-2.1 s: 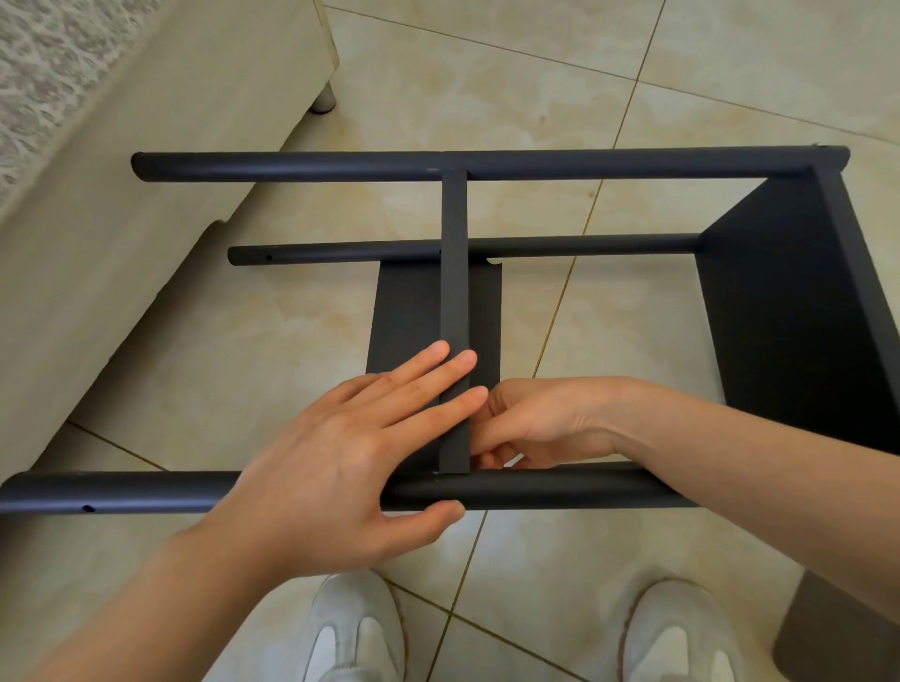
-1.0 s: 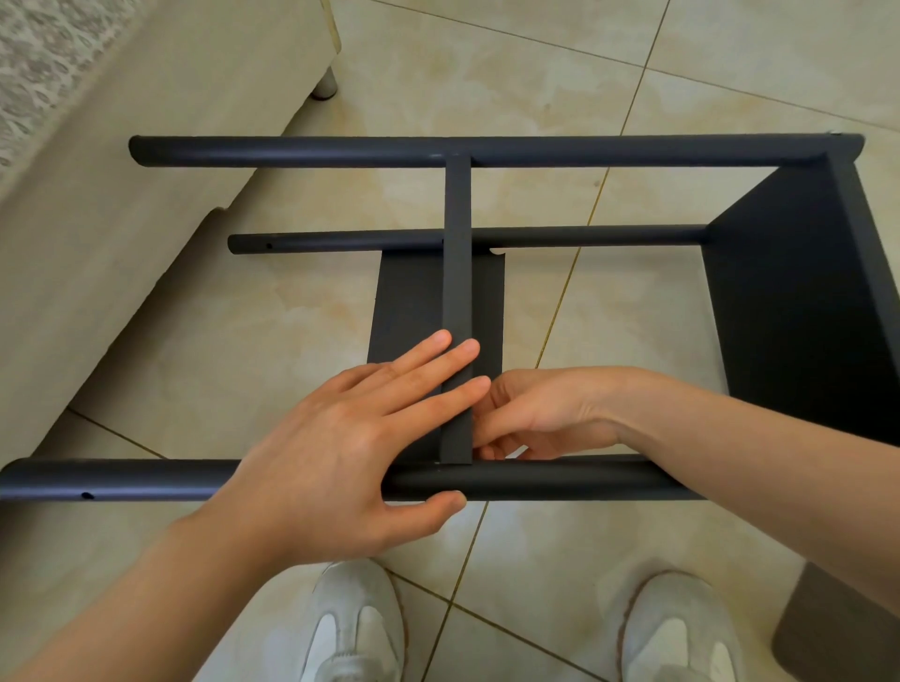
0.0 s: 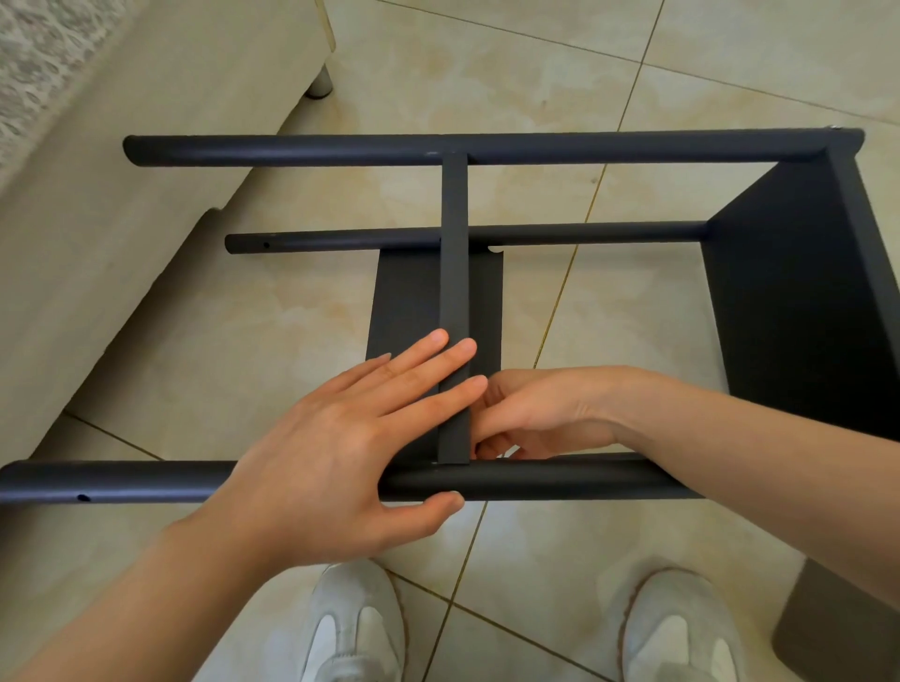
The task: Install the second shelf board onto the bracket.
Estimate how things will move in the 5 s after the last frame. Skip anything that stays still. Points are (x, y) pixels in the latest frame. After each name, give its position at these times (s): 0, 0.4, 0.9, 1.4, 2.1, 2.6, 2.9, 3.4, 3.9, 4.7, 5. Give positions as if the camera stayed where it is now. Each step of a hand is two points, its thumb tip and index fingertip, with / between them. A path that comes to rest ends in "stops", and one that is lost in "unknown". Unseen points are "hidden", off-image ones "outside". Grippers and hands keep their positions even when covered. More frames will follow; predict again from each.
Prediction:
right hand: (452, 450)/(436, 461) (452, 448)/(440, 460) (456, 447)/(453, 458) (453, 450)/(443, 458) (451, 451)/(440, 462) (442, 452)/(432, 463) (456, 448)/(446, 459) (452, 452)/(442, 461) (445, 451)/(439, 459) (451, 445)/(451, 456) (454, 444)/(457, 457)

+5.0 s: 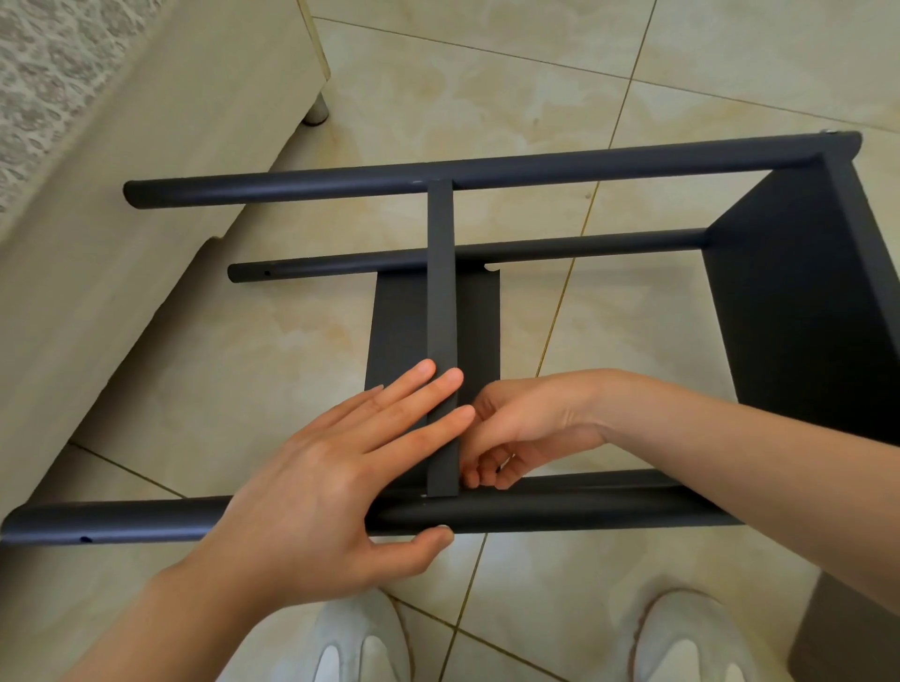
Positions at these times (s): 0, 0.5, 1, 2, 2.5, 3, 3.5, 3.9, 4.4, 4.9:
black metal shelf rack: (443, 336) (442, 336) (443, 335) (446, 335) (447, 341) (444, 369) (444, 367) (448, 356) (481, 285) hidden
left hand: (449, 529)/(469, 404) (448, 529)/(468, 405) (452, 527)/(472, 402) (454, 521)/(473, 402) (457, 527)/(471, 408) (414, 514)/(427, 457) (322, 514)/(336, 497) (313, 447)/(289, 425) (276, 259)/(218, 220) unknown
right hand: (453, 470)/(455, 485) (454, 472)/(448, 484) (456, 485)/(438, 492) (452, 474)/(419, 481) (477, 474)/(467, 497) (517, 509)/(486, 484) (548, 508)/(520, 475) (586, 470)/(546, 445) (723, 409)/(657, 367) outside

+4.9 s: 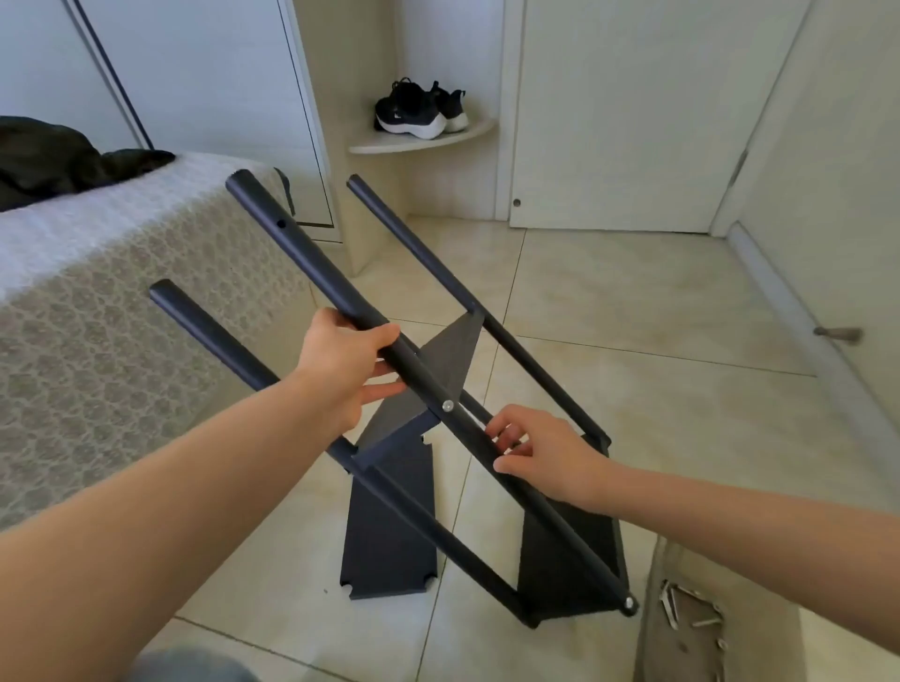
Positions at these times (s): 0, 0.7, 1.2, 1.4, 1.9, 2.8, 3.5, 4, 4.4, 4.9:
black metal shelf rack: (429, 382) (519, 412) (550, 449) (522, 431) (541, 416) (598, 406) (577, 418) (579, 419) (595, 421) (576, 425)
left hand: (396, 326)/(375, 312) (482, 377)/(464, 335) (512, 423)/(505, 372) (499, 427)/(500, 380) (487, 364)/(483, 314) (463, 344)/(457, 303) (427, 359)/(417, 332) (580, 488)/(566, 512) (638, 483)/(607, 500) (654, 510)/(644, 517)
right hand: (489, 457)/(483, 434) (542, 517)/(536, 486) (645, 362)/(662, 351) (641, 355)/(666, 329) (690, 373)/(698, 343) (738, 426)/(764, 383) (700, 471)/(714, 432) (715, 459)/(710, 426) (718, 451)/(727, 377) (741, 465)/(730, 405)

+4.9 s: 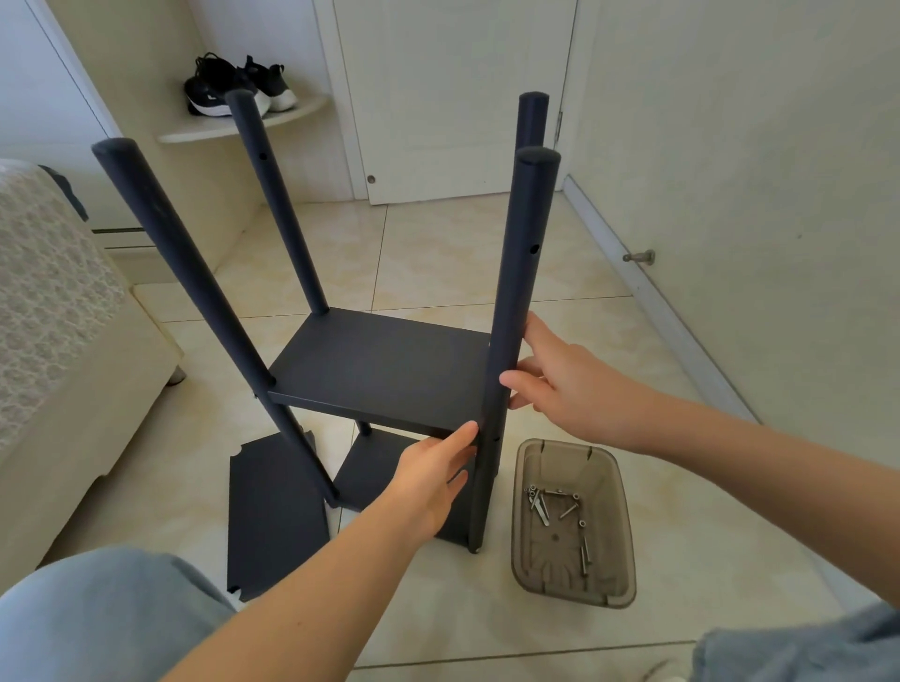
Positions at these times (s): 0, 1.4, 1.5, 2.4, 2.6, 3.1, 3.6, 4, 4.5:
black metal shelf rack: (387, 370) (382, 372) (382, 373) (395, 370) (399, 374) (403, 373) (406, 372) (405, 372) (398, 374)
left hand: (473, 427)/(473, 436) (494, 444)/(468, 433) (494, 445)/(467, 432) (491, 451)/(473, 431) (486, 461)/(470, 440) (488, 462)/(468, 442) stops
right hand: (498, 367)/(488, 321) (490, 378)/(485, 358) (491, 388)/(488, 371) (540, 505)/(544, 505) (545, 512)/(541, 507) (545, 522)/(540, 506) (554, 525)/(544, 503) (556, 527)/(542, 516) (579, 529)/(573, 519)

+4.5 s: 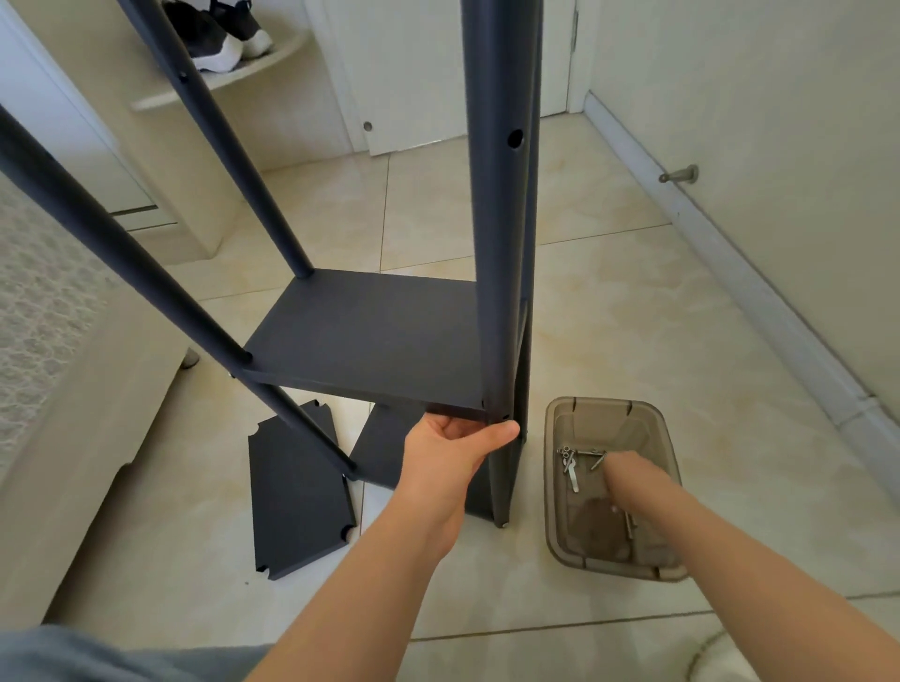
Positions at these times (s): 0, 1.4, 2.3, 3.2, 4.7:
left hand: (512, 430)/(492, 404) (478, 396)/(481, 397) (472, 393)/(479, 400) (470, 385)/(474, 390) (470, 391)/(482, 408)
right hand: (620, 492)/(613, 481) (519, 448)/(530, 448) (511, 437)/(522, 440) (499, 437)/(507, 440) (489, 426)/(513, 412)

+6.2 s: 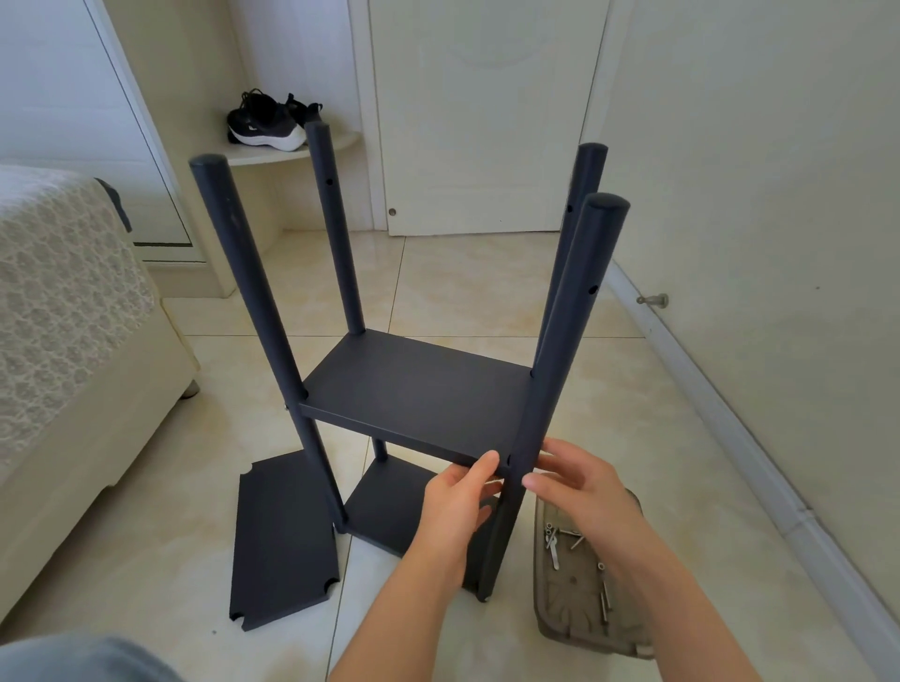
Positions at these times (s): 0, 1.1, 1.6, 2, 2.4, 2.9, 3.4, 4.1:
black metal shelf rack: (422, 397) (437, 389) (440, 393) (442, 391) (438, 393) (438, 393) (448, 394) (446, 394)
left hand: (494, 453)/(497, 460) (534, 476)/(528, 433) (537, 478)/(500, 410) (534, 467)/(493, 427) (530, 467)/(491, 430) (527, 467)/(491, 436) (518, 468)/(497, 423) (520, 469)/(497, 428)
right hand: (520, 471)/(518, 435) (532, 443)/(520, 448) (529, 446)/(525, 452) (570, 468)/(566, 461) (613, 546)/(611, 533) (585, 554)/(578, 549) (591, 554)/(580, 550) (602, 559)/(593, 550)

